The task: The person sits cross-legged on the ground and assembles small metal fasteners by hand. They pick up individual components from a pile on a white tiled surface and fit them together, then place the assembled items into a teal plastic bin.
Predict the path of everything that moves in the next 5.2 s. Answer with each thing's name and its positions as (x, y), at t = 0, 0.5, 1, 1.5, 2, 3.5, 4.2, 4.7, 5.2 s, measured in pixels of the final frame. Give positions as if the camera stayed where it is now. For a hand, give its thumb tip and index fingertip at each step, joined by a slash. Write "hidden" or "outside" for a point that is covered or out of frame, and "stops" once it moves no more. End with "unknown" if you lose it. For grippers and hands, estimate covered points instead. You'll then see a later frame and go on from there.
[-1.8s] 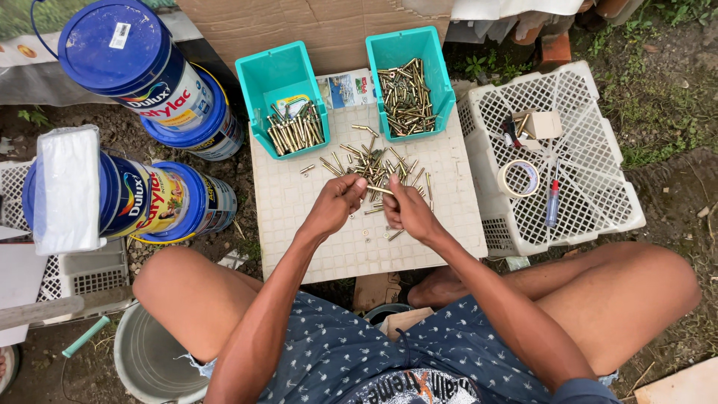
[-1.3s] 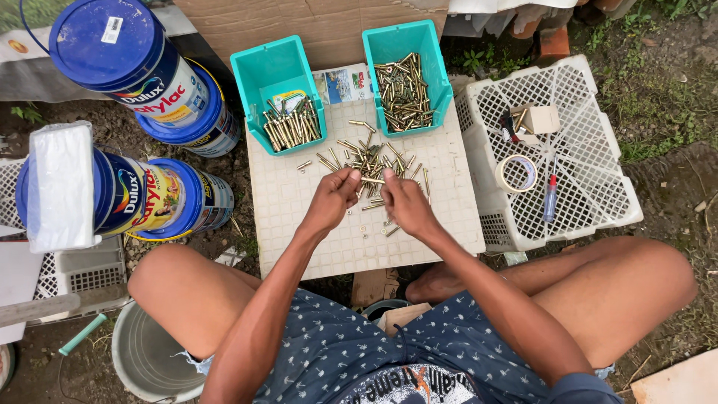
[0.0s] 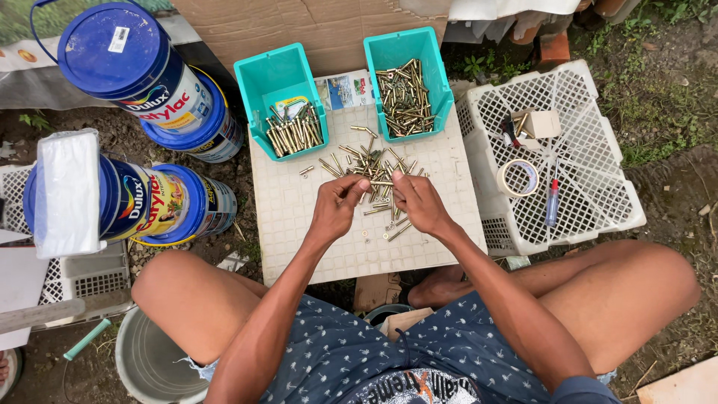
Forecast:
brass sleeve anchor bolt: (381, 184) (381, 184) (384, 189) (384, 192) (313, 164) (301, 158) (302, 174) (324, 165) (300, 130)
left hand: (368, 180)/(375, 189) (367, 181)/(374, 185) (370, 186)/(375, 188) (374, 198)/(379, 192) (323, 163)/(319, 157) (294, 173)/(290, 164) (297, 183)/(302, 175) (320, 170)/(325, 166) (308, 135)/(300, 131)
right hand: (395, 173)/(405, 202) (391, 171)/(405, 197) (388, 180)/(408, 197) (390, 179)/(407, 197) (385, 175)/(389, 197) (387, 191)/(390, 201) (384, 192)/(388, 202) stops

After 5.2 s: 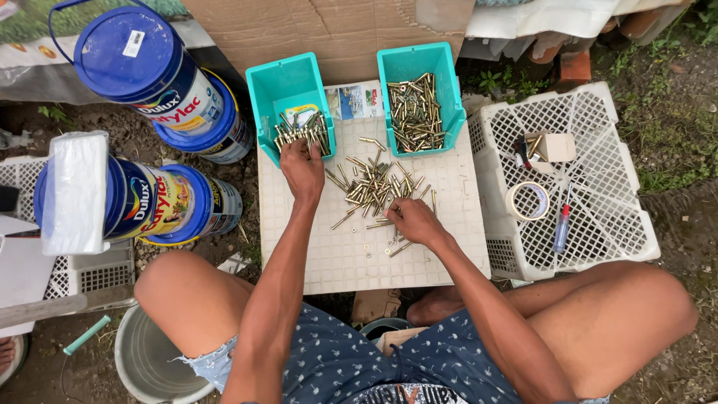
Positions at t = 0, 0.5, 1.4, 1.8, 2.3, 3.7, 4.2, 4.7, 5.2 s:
short brass sleeve: (312, 185) (312, 186) hidden hidden hidden (342, 209) (349, 215) (325, 220) (319, 228)
brass threaded anchor bolt: hidden hidden (376, 200) (395, 201) (401, 187) (371, 203) (372, 205) (335, 210) (329, 214)
left hand: (315, 145)/(307, 141) (303, 192)/(307, 179) (363, 201)/(367, 187) (333, 188)/(337, 183) (331, 191)/(337, 191) (363, 199)/(365, 192) (364, 196)/(373, 188) (334, 201)/(342, 197) (328, 212)/(338, 210)
right hand: (388, 214)/(393, 220) (387, 212)/(389, 217) (382, 204)/(382, 198) (391, 205)/(395, 199) (404, 184)/(400, 174) (383, 192)/(386, 175) (371, 210)/(374, 194) (386, 199)/(386, 192) (384, 214)/(384, 214)

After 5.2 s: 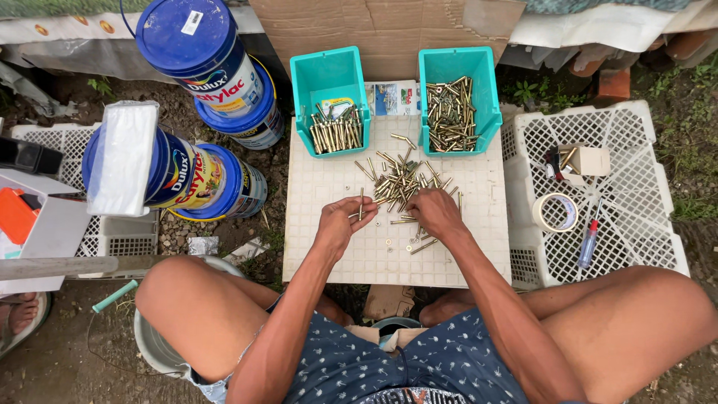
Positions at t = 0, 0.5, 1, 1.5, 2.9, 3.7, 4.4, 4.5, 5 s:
brass threaded anchor bolt: (361, 204) (363, 204) (359, 200) (370, 200) (377, 212) (386, 210) (387, 211) (394, 203) (365, 198)
left hand: (361, 202)/(370, 201) (366, 196)/(373, 197) (363, 191)/(370, 192) (371, 190)/(375, 194) (379, 202)/(390, 201) (389, 200)/(399, 203) (396, 198)/(401, 196) (396, 201)/(399, 194) (381, 194)/(386, 194)
right hand: (412, 211)/(412, 211) (407, 214)/(411, 215) (404, 214)/(406, 212) (405, 219)/(409, 214) (424, 193)/(424, 189) (395, 196)/(396, 187) (393, 210)/(391, 199) (394, 211)/(391, 192) (425, 205)/(418, 200)

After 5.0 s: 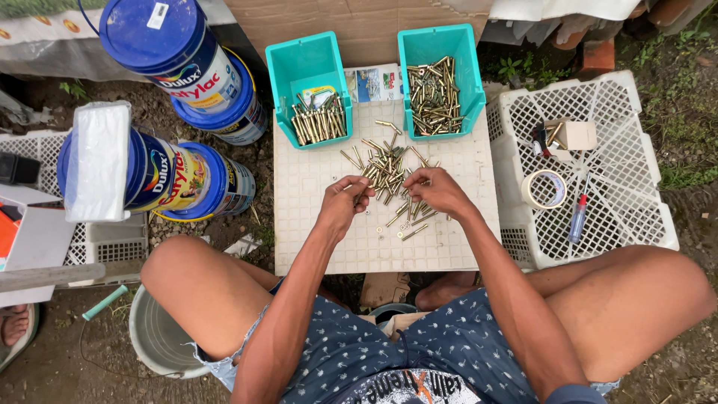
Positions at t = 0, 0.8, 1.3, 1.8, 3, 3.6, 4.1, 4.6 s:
brass threaded anchor bolt: (350, 186) (357, 200) (371, 194) (371, 189) (372, 192) (388, 194) (394, 194) (396, 186)
small metal washer: (378, 220) (376, 205) (375, 192) hidden hidden hidden hidden hidden
left hand: (366, 182)/(372, 182) (363, 189)/(370, 187) (370, 190)/(375, 189) (374, 186)/(376, 184) (372, 188)/(375, 192) (387, 196)/(386, 195) (393, 197)/(391, 197) (385, 183)/(395, 183)
right hand: (412, 190)/(405, 186) (375, 208)/(378, 202) (375, 187)/(377, 184) (395, 172)/(400, 168) (395, 188)/(393, 179) (398, 198)/(393, 190) (402, 197)/(400, 192) (413, 179)/(416, 191)

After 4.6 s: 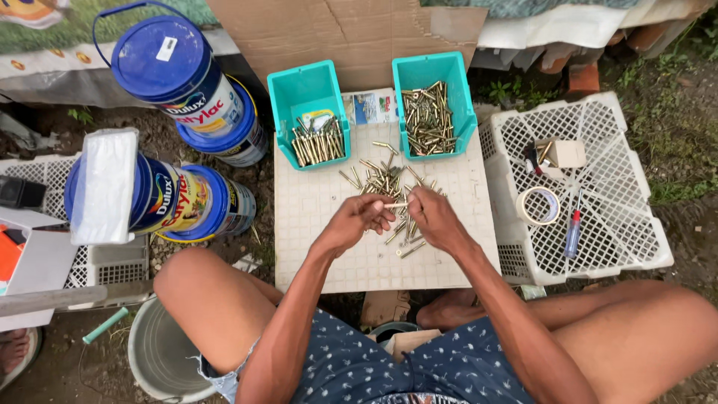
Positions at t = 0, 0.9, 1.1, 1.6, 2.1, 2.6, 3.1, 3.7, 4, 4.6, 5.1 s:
left hand: (383, 203)/(393, 203) (382, 200)/(388, 213) (378, 197)/(381, 212) (380, 198)/(383, 211) (379, 199)/(380, 217) (379, 201)/(381, 218) (379, 200)/(383, 208) (382, 200)/(391, 206) (379, 201)/(389, 197) (379, 202)/(385, 211) (379, 209)/(387, 203)
right hand: (410, 198)/(414, 210) (414, 194)/(423, 220) (400, 208)/(409, 192) (403, 201)/(414, 196) (400, 205)/(414, 203) (400, 206)/(410, 206) (400, 192)/(416, 215) (409, 189)/(416, 220) (407, 185)/(417, 215) (403, 189)/(412, 219) (402, 189)/(417, 213)

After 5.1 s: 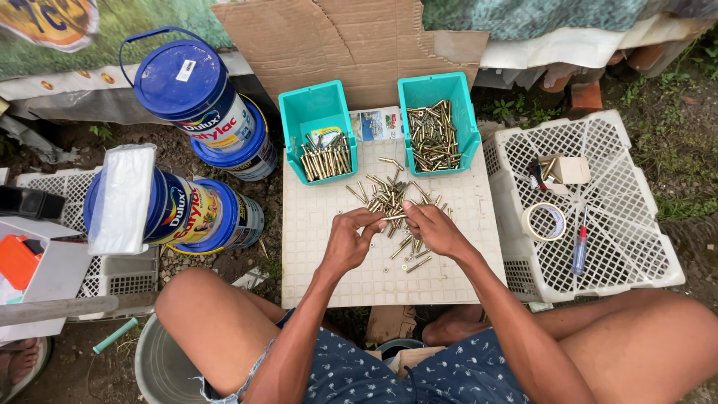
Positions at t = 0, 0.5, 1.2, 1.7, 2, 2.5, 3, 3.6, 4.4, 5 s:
brass threaded anchor bolt: (394, 218) (384, 227) (327, 157) hidden hidden hidden hidden hidden hidden hidden
brass sleeve tube: hidden hidden hidden hidden (367, 232) (362, 236) (378, 224) (385, 215) (384, 219) (377, 227)
brass threaded anchor bolt: hidden hidden hidden hidden hidden hidden (399, 226) (409, 203) (398, 214) (391, 224)
left hand: (383, 222)/(391, 217) (384, 234)/(387, 229) (341, 168)/(331, 156) (376, 257)/(375, 251) (377, 254)/(376, 249) (380, 254)/(378, 248) (387, 229)/(383, 211) (376, 219)/(378, 216) (379, 218)/(387, 214) (378, 221)/(385, 220)
right hand: (406, 202)/(421, 226) (382, 209)/(404, 234) (416, 210)/(418, 223) (411, 213)/(414, 208) (390, 229)/(390, 211) (408, 230)/(402, 222) (406, 227)/(404, 214) (412, 204)/(411, 196) (394, 220)/(395, 210) (388, 227)/(378, 217)

